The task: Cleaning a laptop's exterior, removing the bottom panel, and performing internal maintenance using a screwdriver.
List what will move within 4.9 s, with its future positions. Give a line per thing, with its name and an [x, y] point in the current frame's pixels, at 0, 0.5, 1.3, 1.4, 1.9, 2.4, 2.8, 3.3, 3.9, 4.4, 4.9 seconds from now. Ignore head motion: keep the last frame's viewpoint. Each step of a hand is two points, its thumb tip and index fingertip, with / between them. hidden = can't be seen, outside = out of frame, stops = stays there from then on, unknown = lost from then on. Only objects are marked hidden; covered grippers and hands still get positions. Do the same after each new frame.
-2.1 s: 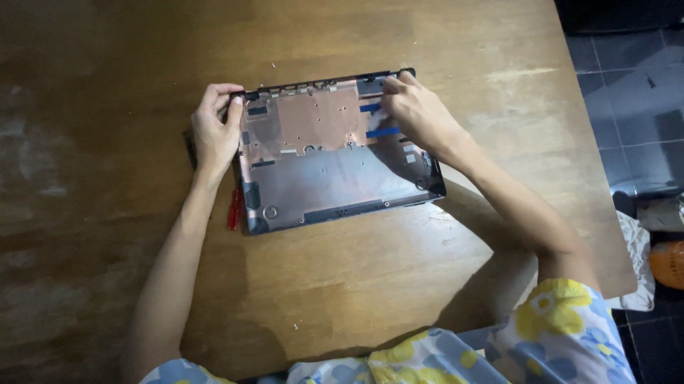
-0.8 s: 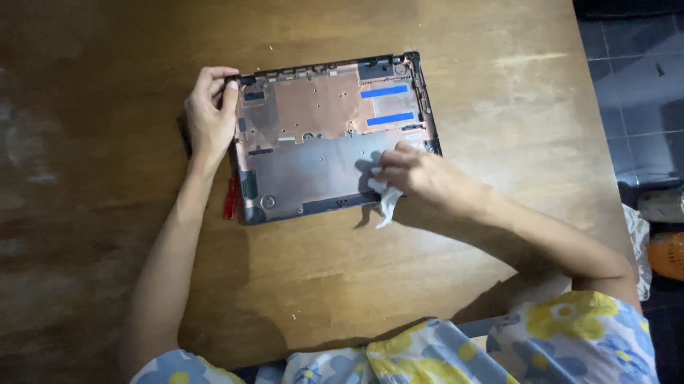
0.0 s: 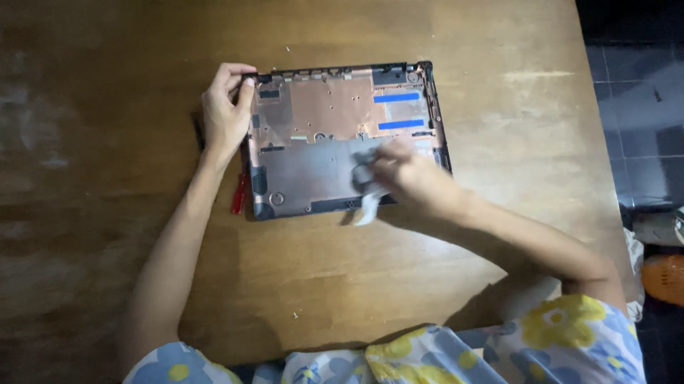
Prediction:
laptop bottom panel: [347, 139] [348, 140] [348, 139] [346, 139] [346, 137] [350, 139] [342, 135] [344, 125] [358, 153] [337, 139] [338, 147]
white cleaning wipe: [370, 203] [321, 199] [282, 188] [282, 218] [271, 209] [273, 168] [353, 181] [467, 126] [455, 131] [446, 135] [363, 125]
left hand: [250, 83]/[254, 75] [251, 84]/[254, 77] [249, 84]/[252, 77] [249, 85]/[252, 78] [249, 86]/[252, 80] [250, 85]/[254, 78] [239, 65]/[240, 61] [215, 31]/[222, 26] [166, 81]/[215, 62] [270, 129]/[261, 108] [245, 120]/[259, 118]
right hand: [372, 199]/[361, 170] [333, 192]/[329, 183] [291, 181]/[304, 173] [290, 201]/[301, 200] [275, 199]/[279, 191] [280, 171]/[291, 160] [369, 171]/[365, 169] [473, 95]/[454, 95] [457, 165]/[440, 163] [443, 124]/[440, 118] [327, 168]/[303, 142]

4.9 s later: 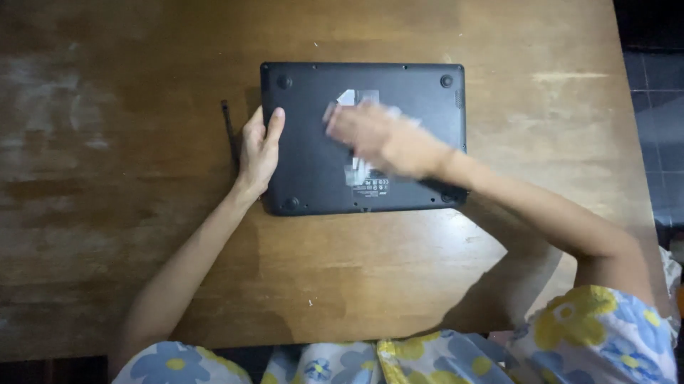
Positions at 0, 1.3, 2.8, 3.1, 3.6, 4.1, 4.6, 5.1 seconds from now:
laptop bottom panel: [363, 139] [357, 146] [360, 128] [340, 110] [239, 73] [288, 71] [340, 68] [359, 78]
white cleaning wipe: [390, 115] [358, 83] [446, 142] [475, 111] [373, 77] [251, 157] stops
left hand: [276, 108]/[288, 108] [268, 122]/[275, 101] [265, 92]/[279, 91] [239, 82]/[253, 81] [52, 29]/[44, 19] unknown
right hand: [352, 156]/[330, 129] [360, 61]/[373, 72] [389, 161]/[379, 124] [407, 127]/[398, 86] [377, 49]/[365, 39] [262, 132]/[253, 131] [405, 63]/[412, 41] [381, 122]/[342, 110]

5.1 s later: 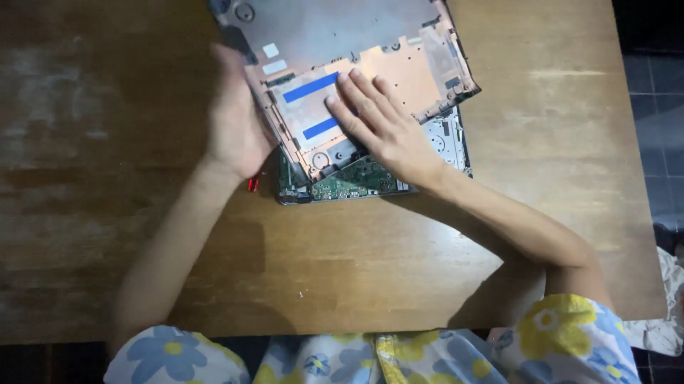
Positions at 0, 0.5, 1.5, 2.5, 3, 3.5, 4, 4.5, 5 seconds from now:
laptop bottom panel: [347, 69] [336, 89] [333, 85] [290, 78] [265, 80] hidden hidden hidden hidden
laptop with exposed motherboard: [374, 176] [374, 176] [395, 138] [393, 173] [376, 122] [379, 124] [375, 130] stops
white cleaning wipe: [235, 143] [235, 143] [235, 143] [235, 143] [235, 143] [235, 143] [235, 143] [235, 143] [248, 152]
left hand: [233, 68]/[301, 54] [248, 112]/[253, 108] [261, 102]/[252, 104] [233, 110]/[232, 105] [267, 96]/[300, 109] [307, 109]/[281, 109] [305, 115]/[290, 126] [309, 119]/[286, 115] [227, 135]/[241, 131]
right hand: [372, 115]/[331, 102] [504, 91]/[512, 65] [456, 65]/[448, 78] [479, 96]/[466, 115] [460, 66]/[447, 85] [465, 72]/[461, 84] [459, 82]/[467, 91] stops

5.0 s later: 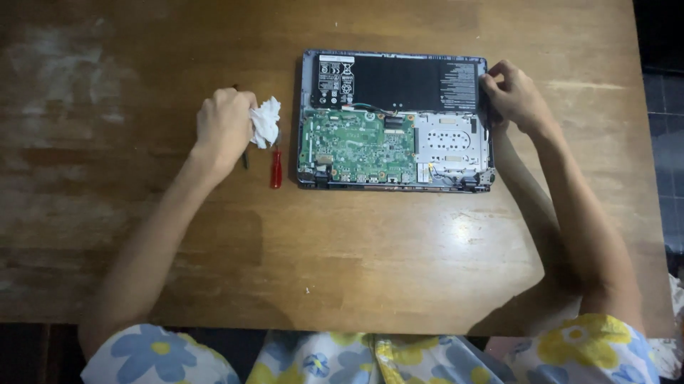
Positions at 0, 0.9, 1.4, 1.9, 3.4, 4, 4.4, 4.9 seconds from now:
white cleaning wipe: [264, 122] [383, 63] [408, 63] [480, 95] [338, 104] [257, 105] [244, 106] [244, 106]
battery cable with white connector: [361, 107] [361, 107] [361, 107] [361, 107] [361, 107] [361, 107] [355, 111] [346, 112]
left hand: [238, 113]/[252, 109] [376, 75]/[368, 73] [393, 70]/[389, 72] [461, 92]/[462, 97] [318, 101]/[326, 107] [254, 130]/[265, 112] [290, 132]/[300, 123] [339, 117]/[337, 113]
right hand: [483, 74]/[486, 81] [485, 76]/[484, 81] [484, 77]/[484, 82] [489, 75]/[488, 85] [484, 77]/[485, 82] [367, 115]/[368, 103] [371, 117]/[374, 109] [353, 109]/[358, 107]

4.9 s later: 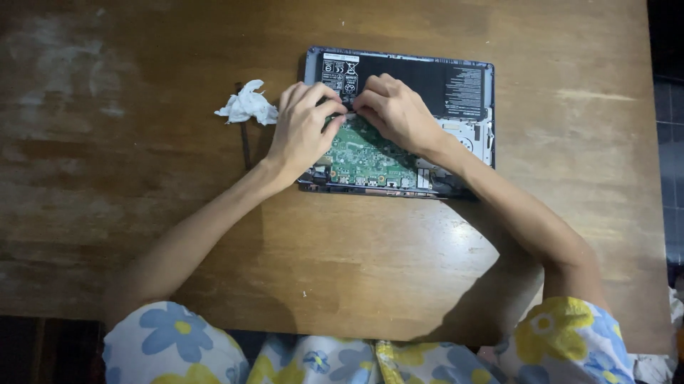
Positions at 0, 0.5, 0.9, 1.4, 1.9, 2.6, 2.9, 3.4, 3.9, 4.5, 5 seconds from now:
white cleaning wipe: [248, 105] [248, 105] [248, 105] [248, 105] [248, 105] [248, 105] [248, 105] [254, 102] [265, 69] [255, 60] [255, 60]
black pry tool: [245, 137] [245, 137] [245, 137] [245, 137] [245, 137] [245, 137] [245, 137] [245, 137] [245, 137] [249, 125] [253, 116]
battery cable with white connector: [352, 114] [351, 114] [351, 112] [356, 104] [410, 99] [417, 108] [375, 92] stops
left hand: [343, 118]/[342, 114] [343, 119]/[343, 118] [343, 119]/[341, 118] [342, 118]/[346, 107] [342, 118]/[345, 115] [283, 140]/[276, 131] [290, 162]/[277, 151] [249, 127]/[243, 97] [254, 94]/[254, 66] [246, 129]/[237, 79] [259, 127]/[244, 69]
right hand: [359, 110]/[364, 109] [359, 114]/[362, 112] [358, 107]/[364, 109] [367, 102]/[368, 98] [421, 100]/[413, 91] [437, 117]/[431, 115] [437, 120]/[433, 117] [427, 131]/[424, 129] [415, 127]/[408, 121] [424, 132]/[419, 132] [423, 131]/[422, 133]

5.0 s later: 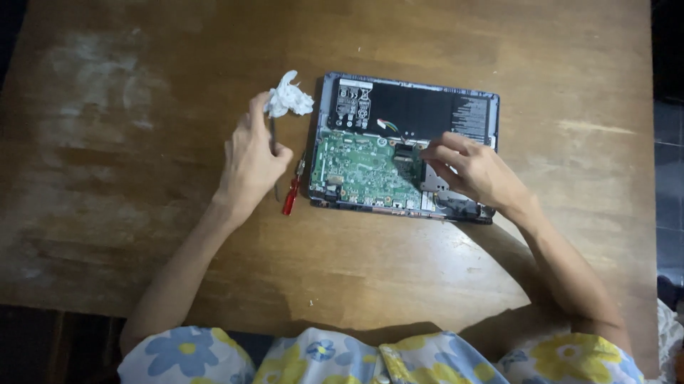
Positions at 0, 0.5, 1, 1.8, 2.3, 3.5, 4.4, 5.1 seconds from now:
black pry tool: [274, 144] [349, 115] [326, 90] [337, 51] [375, 38] hidden [273, 124] [267, 188]
red-handled screwdriver: [292, 192] [292, 192] [292, 192] [292, 192] [292, 192] [292, 192] [295, 166] [330, 92]
left hand: [276, 147]/[266, 96] [348, 104]/[336, 76] [309, 82]/[318, 63] [316, 91]/[321, 69] [317, 91]/[322, 71] [313, 90]/[317, 70] [283, 129]/[267, 149] [313, 113]/[323, 110]
right hand: [427, 160]/[426, 162] [350, 142]/[348, 135] [350, 83]/[345, 88] [349, 52]/[349, 58] [380, 40]/[377, 49] [445, 50]/[451, 62] [280, 198]/[285, 204] [329, 103]/[333, 86]

